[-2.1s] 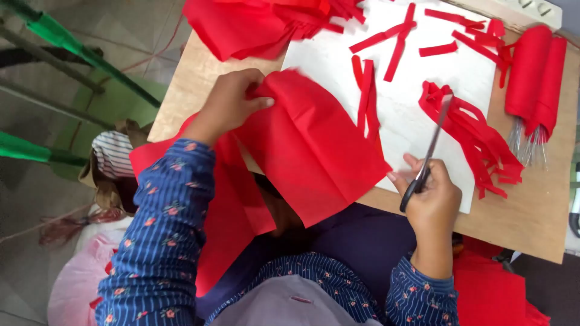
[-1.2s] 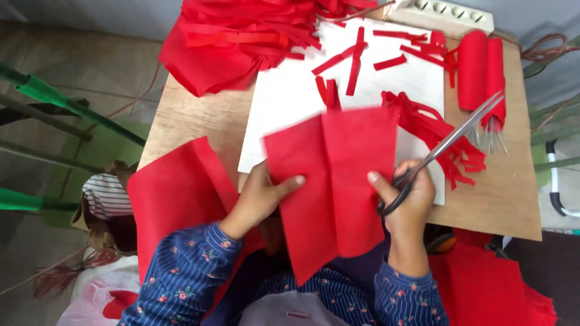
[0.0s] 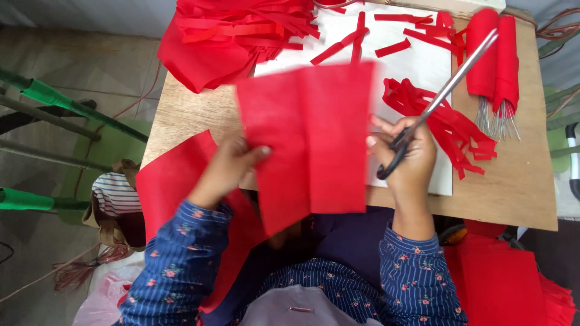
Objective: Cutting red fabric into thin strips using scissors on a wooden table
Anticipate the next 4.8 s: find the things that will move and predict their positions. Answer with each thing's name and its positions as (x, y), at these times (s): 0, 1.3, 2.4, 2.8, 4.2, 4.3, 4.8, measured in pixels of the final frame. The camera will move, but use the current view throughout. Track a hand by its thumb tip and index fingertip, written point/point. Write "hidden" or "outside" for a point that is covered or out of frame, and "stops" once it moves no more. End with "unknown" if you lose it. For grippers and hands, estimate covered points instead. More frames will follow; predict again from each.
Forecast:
black-handled scissors: (426, 114) (356, 162) (394, 135) (419, 122) outside outside outside
creased red fabric piece: (306, 145) (285, 154) (283, 143) (292, 132) outside outside (560, 73)
left hand: (278, 154)/(280, 142) (274, 111)/(279, 111) (268, 99)/(269, 77) (276, 97)/(290, 92) (503, 135)/(533, 77) (489, 150)/(524, 102) (286, 142)/(296, 118)
right hand: (369, 135)/(394, 131) (331, 187)/(348, 183) (374, 151)/(387, 148) (368, 143)/(395, 138) outside outside outside

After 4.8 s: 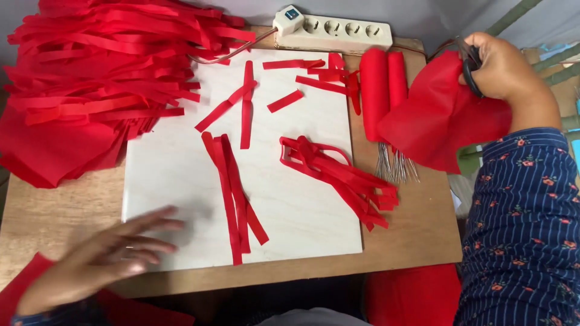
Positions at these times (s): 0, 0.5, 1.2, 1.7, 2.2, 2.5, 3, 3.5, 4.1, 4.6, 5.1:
black-handled scissors: (468, 57) (400, 42) (391, 28) (400, 34) (392, 151) (292, 231) (325, 223) (318, 215) (321, 206) (313, 202) (314, 209)
creased red fabric piece: (441, 113) (425, 95) (407, 93) (407, 99) (317, 196) outside outside outside outside outside outside
left hand: (145, 266)/(171, 213) (101, 248)/(117, 188) (114, 246)/(129, 190) (122, 249)/(141, 193) (157, 323)/(144, 181) outside outside outside outside outside outside
right hand: (464, 72)/(457, 61) (424, 57)/(410, 37) (413, 50)/(401, 38) (432, 55)/(416, 33) (355, 208)/(381, 170) (262, 306)/(272, 258) (311, 248)/(334, 241) (327, 241)/(329, 208) (330, 236)/(335, 200) (324, 232)/(327, 214) (320, 233)/(325, 224)

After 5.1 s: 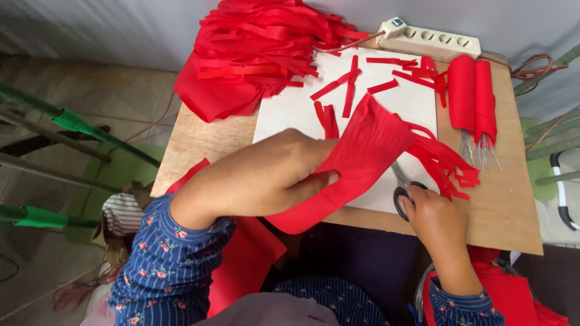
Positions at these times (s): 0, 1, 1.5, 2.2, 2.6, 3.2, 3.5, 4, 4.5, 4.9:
black-handled scissors: (401, 177) (394, 172) (390, 168) stops
creased red fabric piece: (349, 168) (318, 180) (330, 211) (348, 198) (339, 191) (339, 188) (339, 196) (341, 202) (346, 204) (348, 207)
left hand: (332, 180)/(331, 183) (239, 161)/(245, 160) (237, 168)/(249, 174) (282, 160)/(285, 155) (278, 154)/(279, 149) (273, 154)/(277, 153) (275, 155)/(279, 159) (272, 167)/(271, 171) (281, 171)/(286, 162) (278, 178)/(284, 170)
right hand: (405, 198)/(411, 191) (397, 185)/(394, 175) (413, 200)/(407, 204) (436, 196)/(425, 196) (399, 198)/(403, 188) (418, 189)/(436, 221) (419, 190)/(432, 222) (406, 208)/(408, 203) (404, 202)/(432, 225) (412, 205)/(416, 196)

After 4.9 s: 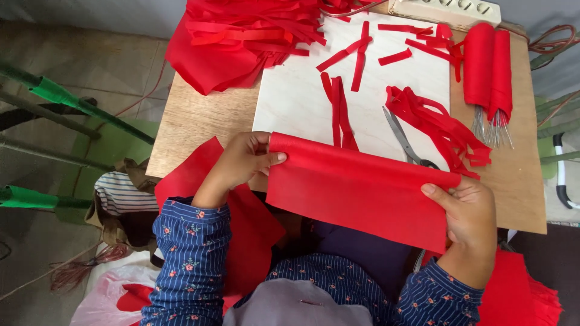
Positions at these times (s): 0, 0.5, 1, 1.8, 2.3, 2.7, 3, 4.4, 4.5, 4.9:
creased red fabric piece: (359, 187) (364, 179) (358, 173) (357, 177) (353, 180) (357, 184) (358, 187) (354, 178) (353, 174) (354, 170)
left hand: (286, 156)/(291, 147) (287, 148)/(294, 138) (284, 141)/(289, 141) (285, 142)/(289, 138) (279, 150)/(282, 146) (281, 151)/(286, 151) (280, 158)/(285, 154) (280, 151)/(271, 148) (282, 152)/(271, 134) (280, 137)/(278, 136)
right hand: (425, 185)/(429, 176) (426, 184)/(458, 208) (426, 176)/(448, 196) (426, 169)/(447, 192) (424, 179)/(447, 199) (427, 186)/(436, 184) (432, 183)/(444, 198) (441, 192)/(430, 189) (421, 193)/(427, 184) (419, 179)/(424, 170)

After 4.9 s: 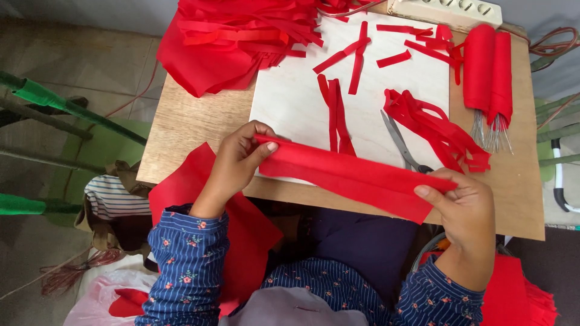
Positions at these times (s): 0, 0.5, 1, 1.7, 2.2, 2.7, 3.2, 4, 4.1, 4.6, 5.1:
creased red fabric piece: (352, 177) (358, 182) (354, 182) (358, 176) (357, 190) (352, 176) (339, 202) (320, 193) (321, 191) (332, 190) (408, 158)
left hand: (276, 143)/(274, 142) (282, 169)/(275, 162) (279, 157)/(286, 147) (272, 149)/(277, 149) (262, 156)/(279, 154) (283, 161)/(276, 143) (325, 229)/(338, 202) (338, 193)/(342, 189) (335, 193)/(341, 190) (340, 203)/(347, 199) (340, 233)/(358, 225)
right hand: (419, 186)/(423, 177) (427, 180)/(432, 174) (420, 206)/(420, 185) (439, 189)/(445, 188) (451, 203)/(443, 200) (428, 196)/(440, 189) (393, 185)/(408, 151) (351, 151)/(361, 123) (354, 150)/(364, 123) (339, 163)/(338, 137) (424, 114)/(423, 103)

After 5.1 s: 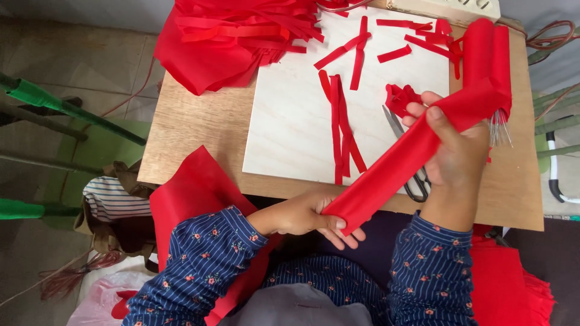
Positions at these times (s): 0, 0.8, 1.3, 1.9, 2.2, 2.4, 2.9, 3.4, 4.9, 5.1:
creased red fabric piece: (412, 152) (351, 189) (327, 209) (329, 188) (343, 181) (355, 175) (359, 170) (355, 168) (353, 158) (353, 157)
left hand: (345, 228)/(362, 220) (335, 215)/(354, 210) (335, 173)/(350, 199) (341, 188)/(331, 178) (334, 194)/(326, 177) (324, 197)/(319, 177) (318, 200)/(315, 179) (315, 190)/(318, 171) (304, 174)/(306, 165) (284, 171)/(288, 164)
right hand: (429, 108)/(426, 96) (387, 135)/(374, 130) (363, 158)/(346, 157) (381, 165)/(380, 153) (406, 147)/(408, 138) (424, 140)/(431, 128) (429, 135)/(434, 124) (415, 140)/(425, 127) (422, 123)/(423, 118) (433, 126)/(433, 121)

